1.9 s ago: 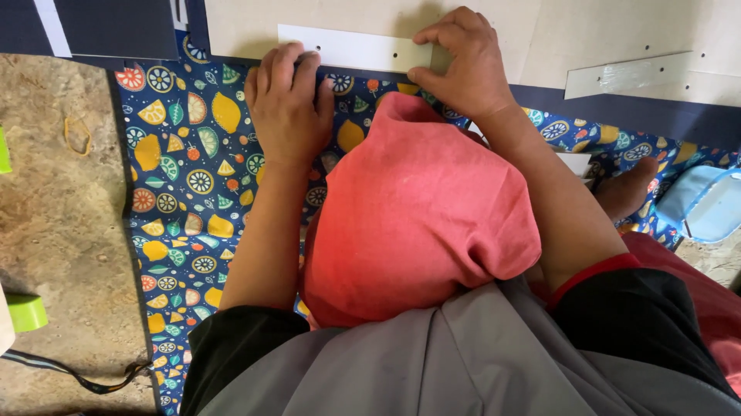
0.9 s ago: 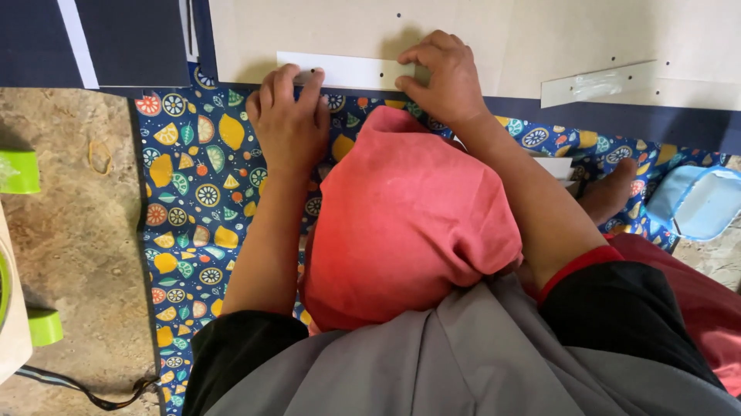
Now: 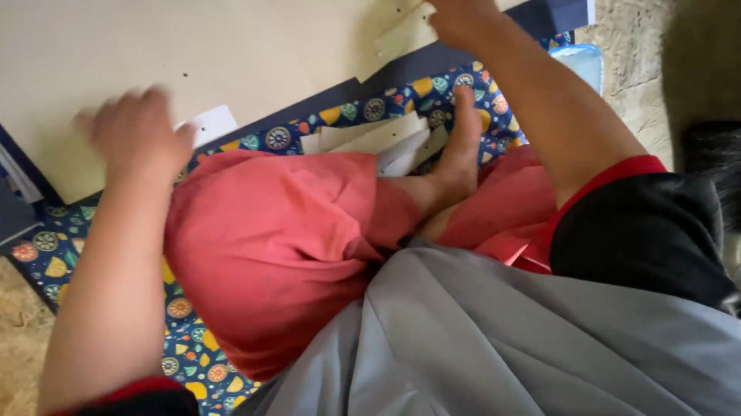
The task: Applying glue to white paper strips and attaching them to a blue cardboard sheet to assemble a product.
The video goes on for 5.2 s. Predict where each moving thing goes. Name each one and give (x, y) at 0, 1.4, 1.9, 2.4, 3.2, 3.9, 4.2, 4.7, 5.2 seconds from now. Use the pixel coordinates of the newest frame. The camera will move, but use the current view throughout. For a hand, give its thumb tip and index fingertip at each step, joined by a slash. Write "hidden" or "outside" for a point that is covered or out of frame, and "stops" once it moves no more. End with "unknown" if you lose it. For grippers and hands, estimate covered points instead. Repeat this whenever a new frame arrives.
white paper strip with two holes: (408, 34) (420, 32) (421, 24) (426, 27) (437, 35) (435, 35) (441, 36) stops
left hand: (199, 128)/(167, 112) (355, 51)/(358, 35) (362, 39)/(367, 27) (379, 31)/(381, 19) (393, 40)/(393, 30) (384, 46)/(397, 41) (387, 52)/(398, 49) (403, 56)/(411, 44) (408, 53)/(419, 41)
right hand: (430, 21)/outside (462, 1)/outside unknown

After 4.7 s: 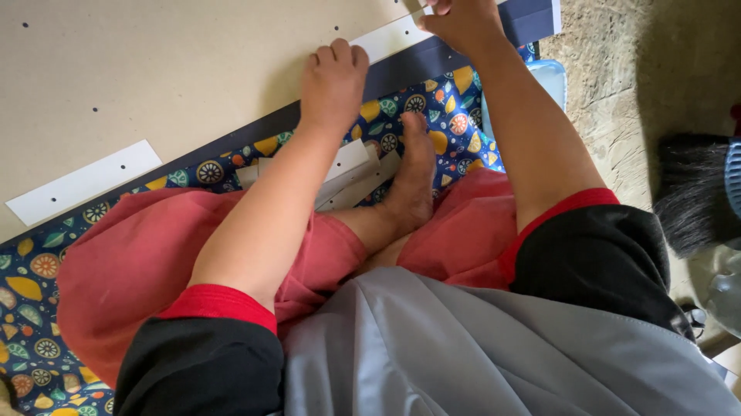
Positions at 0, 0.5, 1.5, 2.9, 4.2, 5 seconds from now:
white paper strip with two holes: (383, 42) (391, 39) (387, 44) (401, 52) (455, 65) (455, 65)
navy POLO cardboard sheet with tan backing: (214, 67) (214, 67) (214, 67) (214, 67) (214, 67) (247, 43)
left hand: (341, 66)/(348, 52) (345, 62)/(355, 50) (354, 93)/(360, 53) (368, 96)/(361, 50) (358, 96)/(361, 46) (351, 87)/(310, 20)
right hand: (420, 22)/(441, 19) (422, 19)/(447, 26) (421, 16)/(440, 26) (432, 18)/(423, 6) (368, 58)/(362, 15) outside

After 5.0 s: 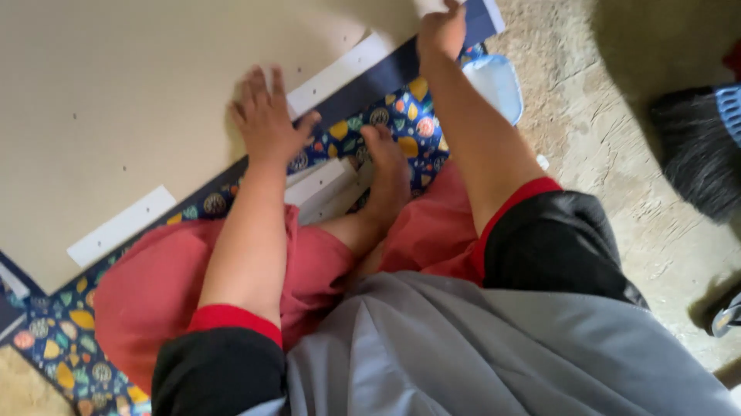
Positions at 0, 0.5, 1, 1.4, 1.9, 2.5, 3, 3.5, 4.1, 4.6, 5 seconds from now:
white paper strip with two holes: (122, 225) (70, 263) (49, 324) hidden hidden hidden hidden hidden hidden hidden hidden
white paper strip with two holes: (336, 75) (318, 127) hidden hidden hidden hidden hidden hidden hidden hidden hidden
navy POLO cardboard sheet with tan backing: (197, 87) (178, 106) outside (28, 287) outside outside outside outside outside outside outside
left hand: (317, 112)/(274, 67) (274, 118)/(210, 82) (290, 105)/(295, 111) outside (109, 357)/(107, 314) outside outside outside outside outside outside
right hand: (434, 7)/outside outside (270, 113)/(257, 82) (331, 195)/(321, 168) (265, 397)/(238, 387) (342, 383)/(379, 390) outside outside/(236, 404) outside outside outside

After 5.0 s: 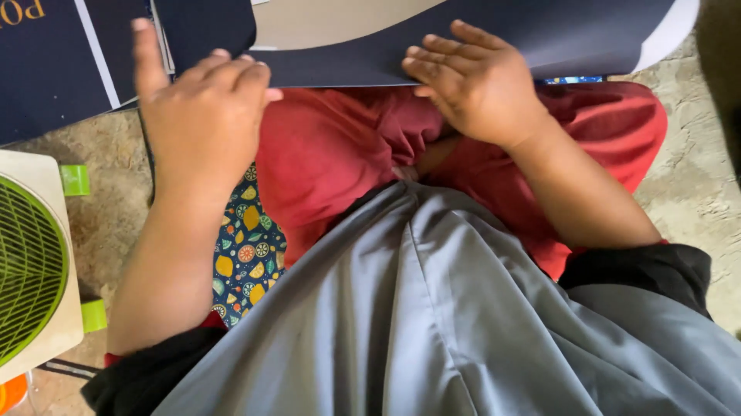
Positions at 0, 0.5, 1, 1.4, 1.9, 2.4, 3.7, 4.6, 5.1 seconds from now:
white paper strip with two holes: hidden outside outside outside outside outside outside (161, 44) (137, 71)
white paper strip with two holes: hidden hidden hidden hidden hidden hidden (243, 46) (355, 142) (443, 93)
navy POLO cardboard sheet with tan backing: (399, 46) (409, 34) (389, 45) (415, 31) (411, 38) (398, 24) (333, 6) (380, 51) (332, 51)
left hand: (279, 79)/(258, 69) (357, 62)/(368, 21) (303, 61)/(331, 54) (436, 77)/(422, 61) (421, 68)/(393, 78) (306, 51)/(293, 58) (132, 79)/(140, 63) (182, 46)/(195, 49) (170, 86)/(122, 65)
right hand: (413, 85)/(408, 62) (437, 92)/(445, 32) (473, 72)/(480, 40) (460, 74)/(469, 56) (634, 42)/(638, 50) (665, 21)/(665, 26) (449, 58)/(437, 48) (534, 26)/(533, 40) outside

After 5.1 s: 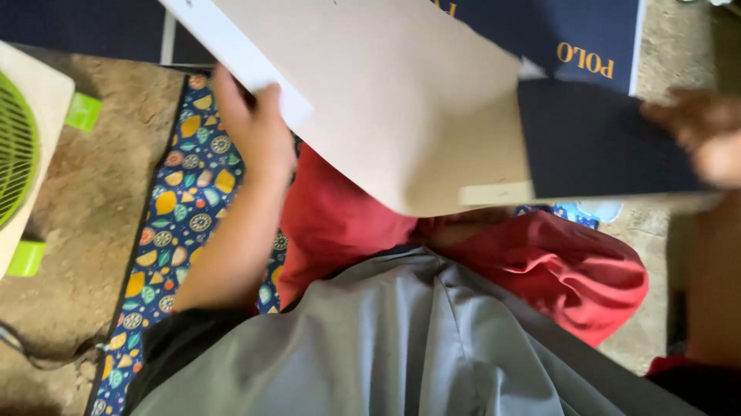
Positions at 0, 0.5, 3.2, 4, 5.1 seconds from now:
white paper strip with two holes: (237, 55) (361, 152) hidden hidden hidden
white paper strip with two holes: (498, 193) (527, 164) hidden hidden hidden
navy POLO cardboard sheet with tan backing: (417, 116) (354, 87) (477, 133) (471, 127) (460, 128)
left hand: (272, 88)/(240, 52) (402, 167)/(367, 149) (426, 152)/(461, 108) (416, 138)/(444, 113) (412, 143)/(435, 125)
right hand: (669, 132)/(655, 102) (369, 192)/(395, 142) (577, 217)/(592, 185) (565, 205)/(579, 191) (554, 204)/(569, 188)

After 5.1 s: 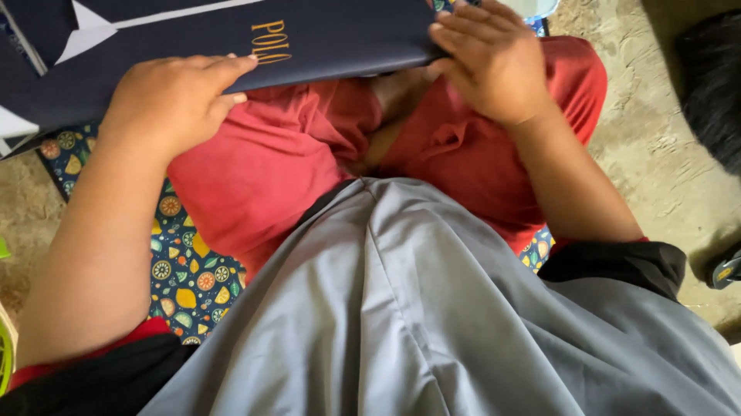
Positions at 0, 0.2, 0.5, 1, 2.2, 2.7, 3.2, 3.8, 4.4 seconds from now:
navy POLO cardboard sheet with tan backing: (266, 46) (270, 47) (262, 54) (244, 54) (247, 56) (223, 51) (238, 51) (211, 44) (113, 55)
left hand: (237, 96)/(250, 57) (246, 97)/(257, 58) (250, 96)/(261, 61) (278, 100)/(272, 68) (252, 134)/(210, 57) (220, 90)/(215, 74) (80, 114)/(79, 85) outside (158, 95)/(79, 80)
right hand: (425, 62)/(430, 32) (354, 86)/(356, 47) (334, 81)/(332, 62) (296, 92)/(290, 78) (297, 102)/(294, 87) (411, 53)/(408, 39) (445, 79)/(465, 67) (414, 109)/(450, 102) (248, 197)/(262, 192)

